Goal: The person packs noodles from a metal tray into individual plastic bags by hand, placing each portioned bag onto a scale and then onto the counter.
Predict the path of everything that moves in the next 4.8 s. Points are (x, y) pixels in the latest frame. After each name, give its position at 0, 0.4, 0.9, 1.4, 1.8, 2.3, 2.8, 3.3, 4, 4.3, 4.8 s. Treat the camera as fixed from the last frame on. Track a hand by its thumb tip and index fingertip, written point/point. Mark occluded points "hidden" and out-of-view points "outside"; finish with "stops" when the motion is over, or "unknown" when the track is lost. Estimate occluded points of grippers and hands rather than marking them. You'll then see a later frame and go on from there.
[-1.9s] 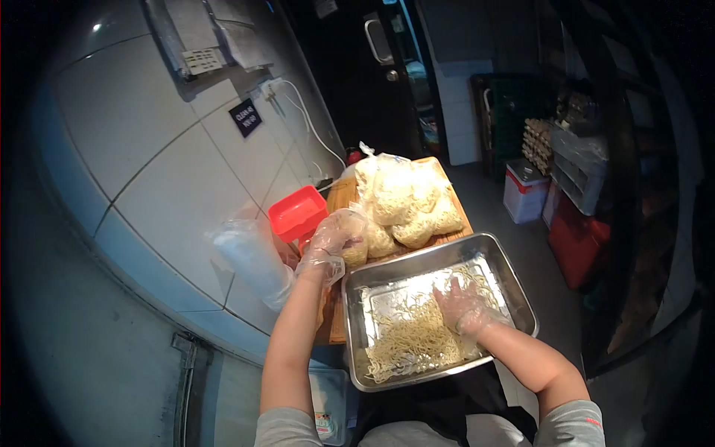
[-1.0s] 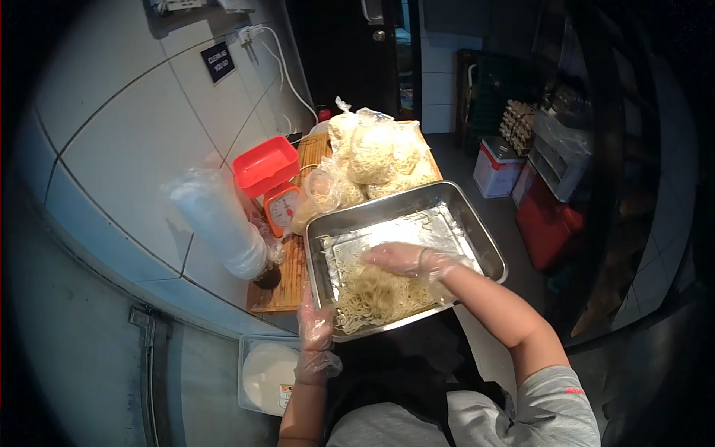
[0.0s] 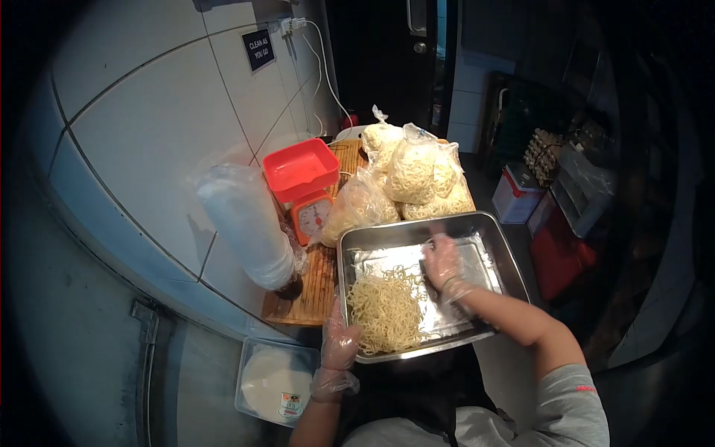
clear plastic portion bag: hidden hidden hidden hidden (218, 158) (254, 115) (234, 162) (202, 149) (205, 146) (157, 128) (291, 161)
roll of clear plastic bags: (250, 229) (250, 229) (250, 229) (250, 229) (251, 242) (265, 271) (258, 249) (248, 245) (247, 245) (255, 240) (259, 253)
left hand: (358, 326)/(346, 293) (352, 326)/(343, 289) (357, 324)/(348, 290) (259, 190)/(227, 133) (215, 116)/(207, 127) (226, 17)/(225, 21) (225, 119)/(220, 127) (178, 87)/(173, 99) (176, 88)/(170, 95) (89, 76)/(97, 80) (172, 3)/(179, 4)
right hand: (425, 248)/(434, 236) (354, 261)/(350, 250) (395, 260)/(389, 260) (403, 266)/(395, 261) (418, 262)/(405, 256) (330, 235)/(346, 159) (298, 227)/(302, 184) (276, 221)/(277, 219) (261, 199)/(262, 186) (269, 215)/(271, 206) (343, 135)/(350, 116)

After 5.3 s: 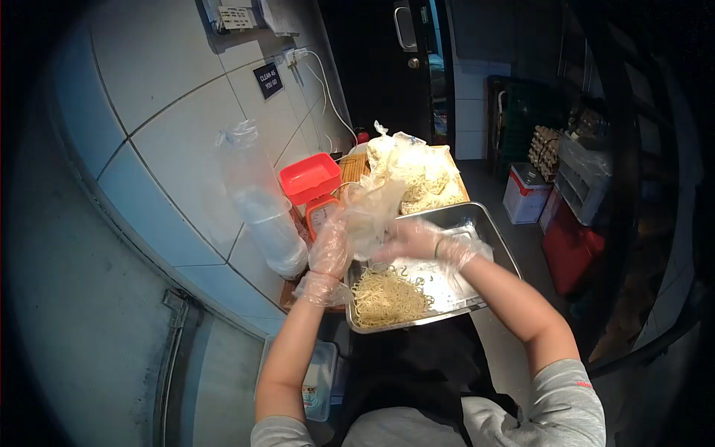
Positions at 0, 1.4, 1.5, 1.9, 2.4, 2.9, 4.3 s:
loose yellow noodles: (389, 298) (417, 217) (413, 244) (397, 253) (398, 253) (382, 254) (379, 245)
clear plastic portion bag: (371, 215) (418, 215) (412, 236) (398, 239) (397, 242) (376, 243) (377, 237)
left hand: (349, 229)/(350, 213) (429, 261)/(433, 222) (421, 250)/(421, 213) (387, 228)/(396, 205) (389, 226)/(386, 203) (361, 246)/(354, 218) (361, 239)/(353, 211)
right hand: (381, 258)/(381, 227) (417, 217)/(408, 215) (397, 226)/(394, 226) (402, 201)/(392, 195) (409, 228)/(411, 215) (441, 307)/(435, 286) (371, 333)/(358, 304)

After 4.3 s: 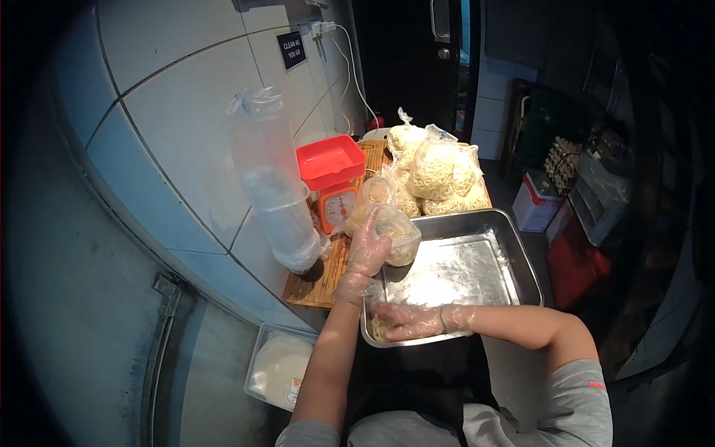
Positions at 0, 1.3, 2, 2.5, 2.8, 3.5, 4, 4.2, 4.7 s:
loose yellow noodles: (400, 246) (435, 256) (419, 255) (332, 130) (339, 151) (341, 147) (341, 147) (348, 156) (366, 150)
clear plastic portion bag: (397, 236) (430, 257) (420, 228) (337, 118) (339, 142) (347, 146) (347, 146) (346, 154) (375, 123)
left hand: (382, 238)/(376, 205) (437, 263)/(438, 220) (407, 202)/(411, 180) (320, 94)/(335, 88) (324, 122)/(337, 114) (409, 231)/(394, 220) (369, 158)/(364, 145) (343, 152)/(342, 143) (368, 102)/(380, 74)
right hand: (385, 343)/(372, 309) (429, 214)/(416, 219) (490, 204)/(480, 207) (445, 267)/(440, 269) (442, 272)/(437, 274) (436, 285)/(432, 288) (434, 293)/(431, 294) (434, 294)/(431, 296) (465, 193)/(453, 190)

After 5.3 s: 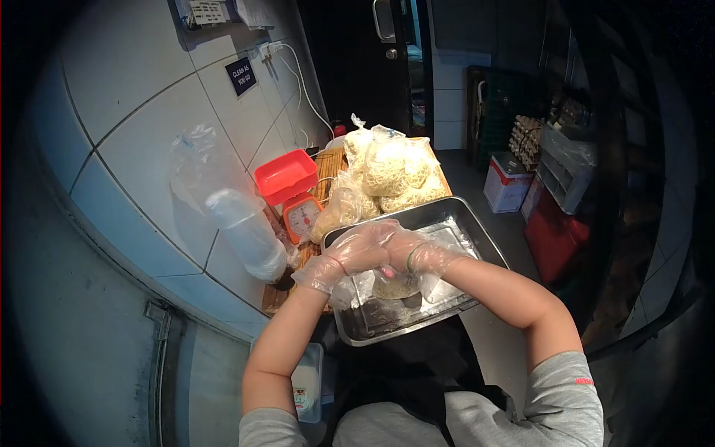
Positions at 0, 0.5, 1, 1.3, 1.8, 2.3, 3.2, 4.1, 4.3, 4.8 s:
loose yellow noodles: (393, 285) (397, 271) (400, 283) (403, 291) (399, 275) (304, 155) (289, 171) stops
clear plastic portion bag: (392, 274) (394, 261) (401, 277) (403, 284) (396, 265) (304, 131) (294, 164) stops
left hand: (385, 258)/(402, 230) (371, 263)/(387, 232) (391, 274)/(403, 251) (388, 273)/(404, 248) (379, 268)/(390, 237) (281, 107)/(290, 87) (302, 219)/(290, 195) (342, 53)/(346, 52) (350, 61)/(353, 58) (337, 275)/(332, 251)
right hand: (392, 270)/(381, 261) (453, 194)/(448, 191) (404, 279)/(404, 265) (402, 275)/(401, 266) (442, 216)/(443, 210) (448, 270)/(450, 253) (445, 270)/(447, 255) (435, 276)/(434, 259) (440, 271)/(438, 254) (408, 302)/(391, 288)

